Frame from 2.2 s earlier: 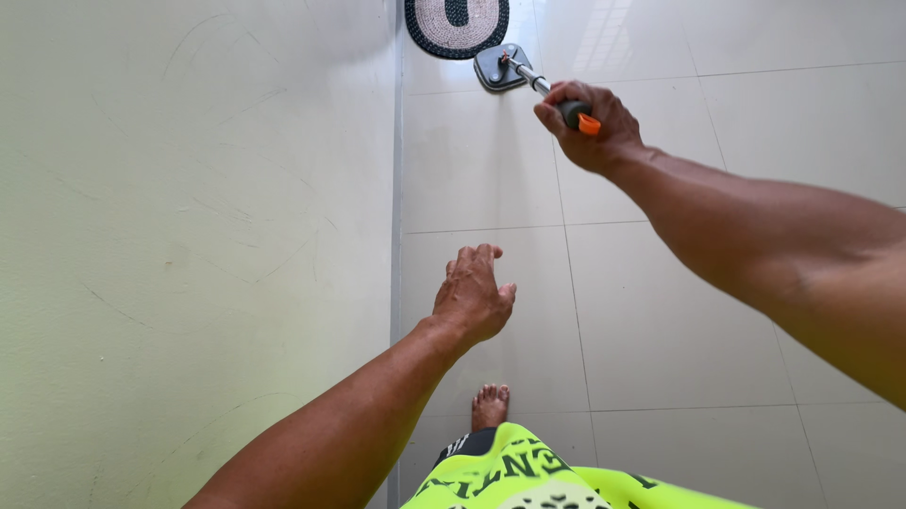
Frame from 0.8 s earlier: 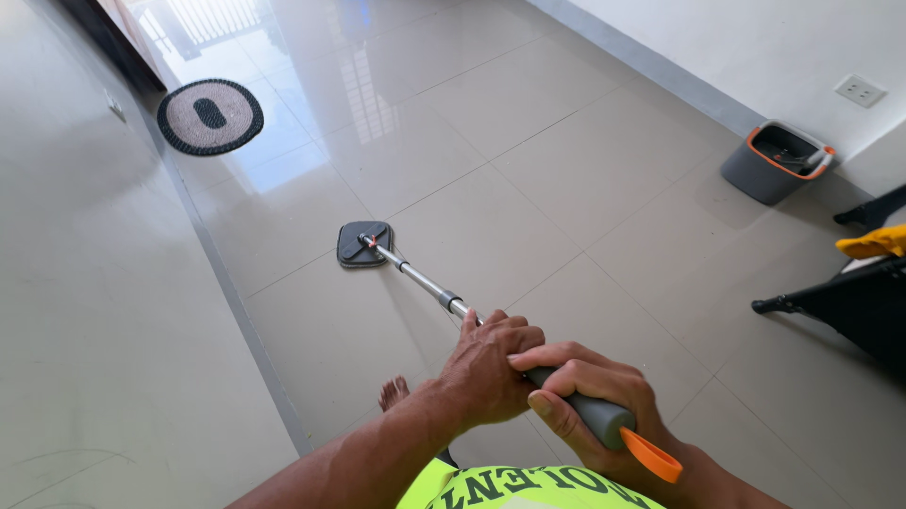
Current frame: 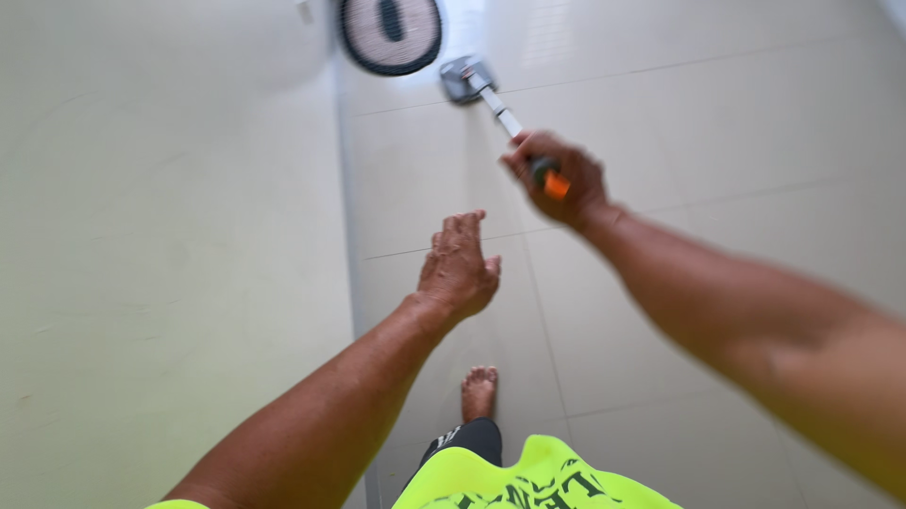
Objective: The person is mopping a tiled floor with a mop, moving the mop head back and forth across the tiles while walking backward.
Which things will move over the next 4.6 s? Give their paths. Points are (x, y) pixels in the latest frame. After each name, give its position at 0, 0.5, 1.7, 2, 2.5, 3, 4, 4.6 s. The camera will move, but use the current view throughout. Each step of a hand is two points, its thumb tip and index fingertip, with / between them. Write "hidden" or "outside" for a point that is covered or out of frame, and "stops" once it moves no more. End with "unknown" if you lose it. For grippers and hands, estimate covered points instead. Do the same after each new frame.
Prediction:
gray flat mop with metal pole and orange loop: (505, 119) (522, 89) (480, 417) (458, 221) (480, 61) (494, 2) (539, 369) (498, 274)
left hand: (492, 261)/(475, 212) (501, 292)/(480, 248) outside (520, 317)/(522, 312) (464, 211)/(451, 177) (467, 221)/(455, 199) outside/(592, 489) (553, 376)/(549, 367)
right hand: (506, 160)/(519, 156) (527, 120)/(539, 120) outside (490, 346)/(508, 354) (487, 115)/(500, 102) (499, 24)/(511, 21) outside (543, 429)/(562, 438)

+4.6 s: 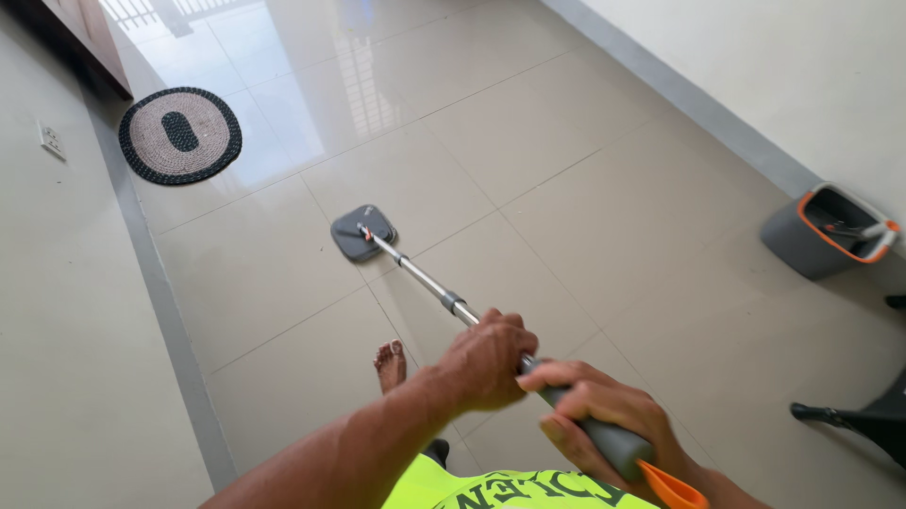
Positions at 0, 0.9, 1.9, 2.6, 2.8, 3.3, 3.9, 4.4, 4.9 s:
gray flat mop with metal pole and orange loop: (452, 301) (378, 42) (439, 242) (454, 263) (407, 209) (403, 74) (394, 90) (490, 224) (530, 297)
left hand: (527, 382)/(521, 375) (403, 247)/(375, 227) (501, 305)/(494, 269) (543, 343)/(516, 344) (473, 267)/(463, 266) (408, 238)/(370, 205) (414, 249)/(382, 227) (548, 299)/(542, 262) (626, 393)/(598, 383)
right hand: (547, 427)/(564, 429) (384, 59)/(393, 59) (520, 337)/(533, 329) (542, 373)/(566, 383) (474, 274)/(488, 277) (415, 98)/(423, 96) (417, 121)/(424, 115) (567, 315)/(578, 303) (676, 429)/(705, 444)

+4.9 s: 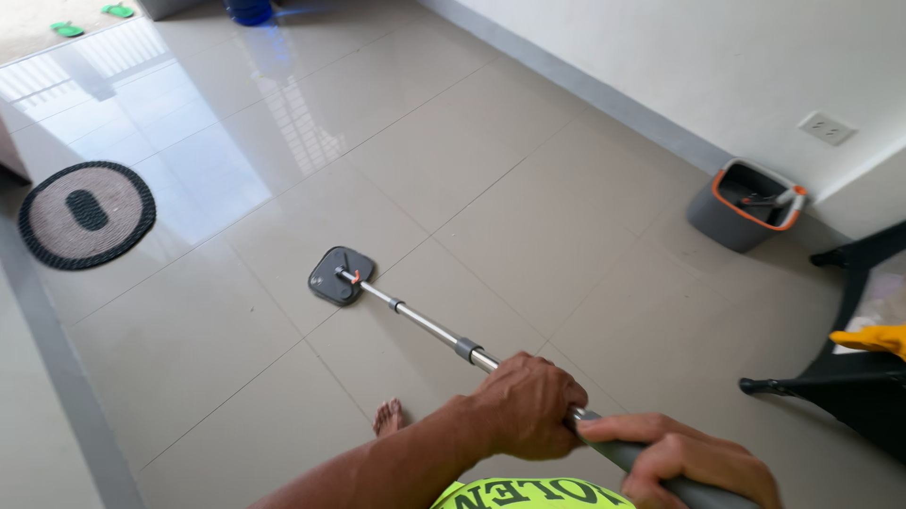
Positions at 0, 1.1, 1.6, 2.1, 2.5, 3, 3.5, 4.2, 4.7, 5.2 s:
gray flat mop with metal pole and orange loop: (469, 351) (306, 83) (314, 113) (421, 224) (492, 303) (380, 241) (319, 116) (330, 115) (469, 203) (597, 280)
left hand: (579, 441)/(551, 434) (322, 299)/(289, 282) (349, 289)/(322, 273) (486, 290)/(478, 247) (579, 385)/(564, 376) (441, 280)/(435, 270) (388, 247)/(346, 207) (405, 227)/(356, 199) (511, 242)/(494, 187) (655, 299)/(635, 259)
right hand: (628, 488)/(660, 499) (322, 108)/(329, 102) (346, 160)/(351, 149) (498, 302)/(508, 289) (607, 418)/(621, 406) (425, 311)/(443, 303) (340, 144)/(349, 138) (352, 169)/(358, 159) (516, 249)/(514, 234) (678, 377)/(676, 352)

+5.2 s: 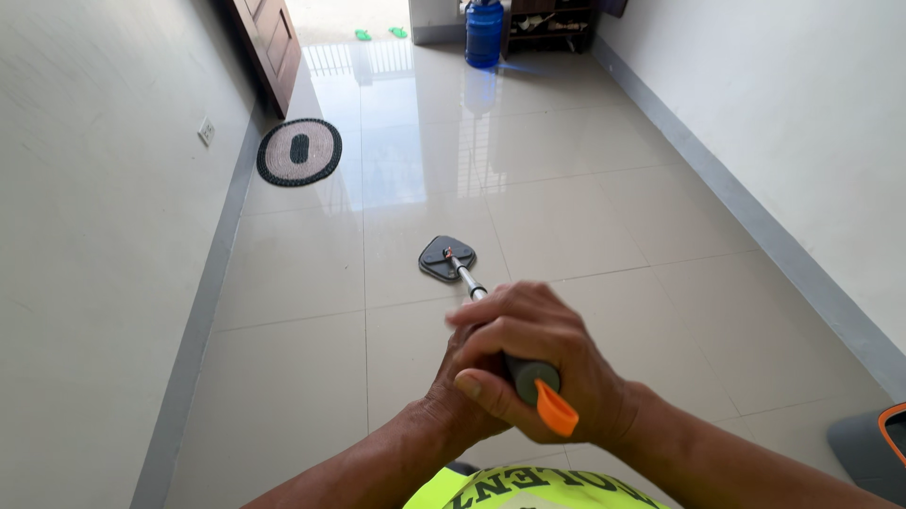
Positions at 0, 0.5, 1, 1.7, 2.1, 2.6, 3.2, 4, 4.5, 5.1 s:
gray flat mop with metal pole and orange loop: (476, 291) (437, 200) (422, 121) (415, 109) (485, 188) (553, 311) (495, 224) (486, 88) (497, 140) (594, 233)
left hand: (556, 356)/(552, 310) (487, 277)/(488, 241) (422, 222)/(405, 205) (418, 226)/(397, 214) (509, 282)/(471, 241) (632, 390)/(615, 346) (554, 305)/(558, 267) (483, 263)/(457, 251) (512, 268)/(485, 251) (636, 299)/(624, 255)
right hand: (462, 373)/(474, 355) (428, 259)/(426, 251) (427, 157)/(432, 152) (414, 121)/(423, 121) (487, 230)/(499, 226) (568, 400)/(584, 366) (503, 272)/(504, 268) (488, 102)/(493, 98) (512, 199)/(515, 188) (619, 312)/(629, 289)

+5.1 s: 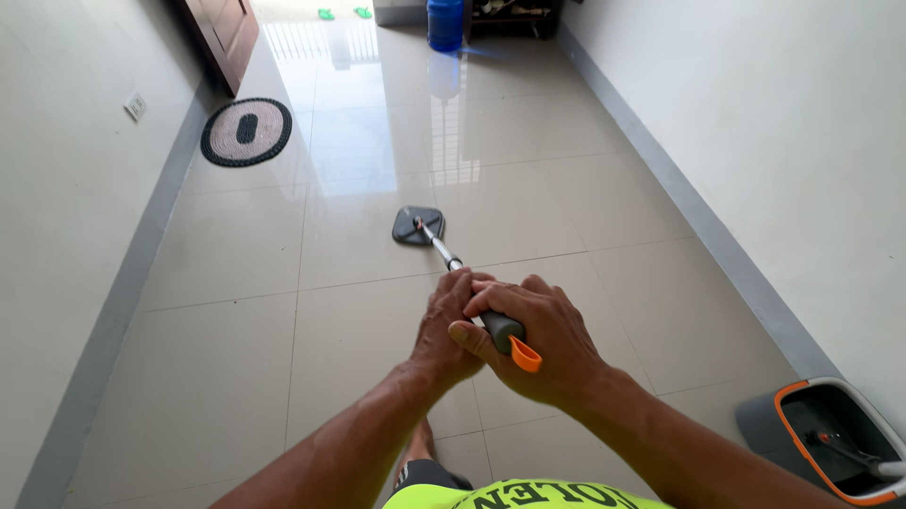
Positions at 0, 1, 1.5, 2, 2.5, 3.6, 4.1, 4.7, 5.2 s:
gray flat mop with metal pole and orange loop: (454, 264) (377, 229) (395, 121) (423, 91) (399, 152) (491, 249) (389, 148) (381, 79) (380, 94)
left hand: (500, 325)/(491, 283) (435, 290)/(429, 271) (395, 254)/(379, 229) (385, 253)/(371, 236) (404, 253)/(386, 227) (563, 326)/(552, 296) (425, 218)/(417, 181) (358, 220)/(349, 211) (357, 233)/(349, 224)
right hand: (460, 343)/(477, 320) (353, 267)/(370, 273) (399, 142)/(411, 148) (426, 104)/(434, 104) (404, 207)/(411, 197) (498, 300)/(525, 306) (383, 187)/(399, 187) (379, 90)/(389, 90) (390, 128)/(394, 122)

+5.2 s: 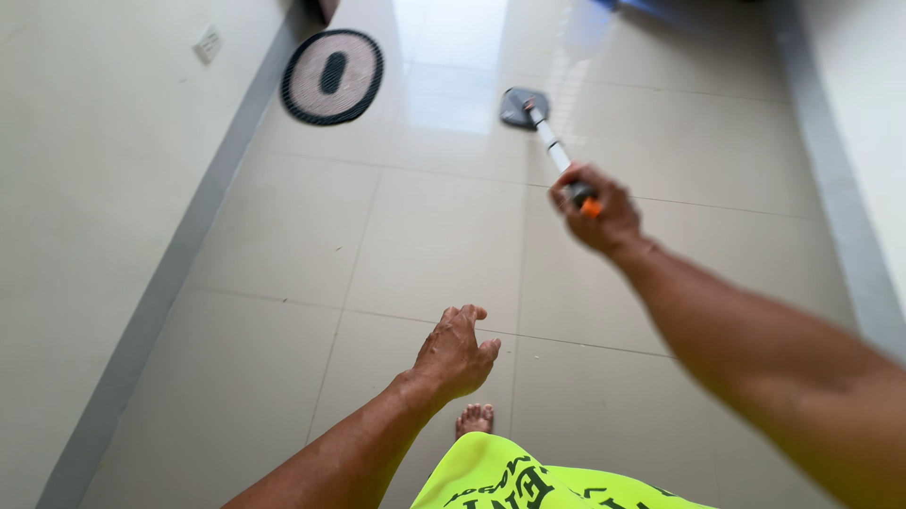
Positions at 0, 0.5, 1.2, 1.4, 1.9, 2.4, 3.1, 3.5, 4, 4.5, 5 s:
gray flat mop with metal pole and orange loop: (553, 147) (619, 322) outside outside (573, 218) (571, 107) (595, 192) (711, 360) outside (713, 303) (598, 154)
left hand: (492, 346)/(478, 316) (613, 410)/(580, 330) outside outside (574, 322)/(571, 266) (521, 298)/(506, 236) (557, 339)/(534, 288) (711, 431)/(704, 355) outside (758, 400)/(759, 365) (567, 325)/(547, 280)
right hand: (555, 194)/(562, 187) (618, 387)/(625, 380) outside outside (562, 264)/(573, 276) (566, 114)/(575, 120) (570, 270)/(586, 260) (707, 455)/(728, 445) outside (745, 400)/(777, 432) (589, 192)/(606, 201)

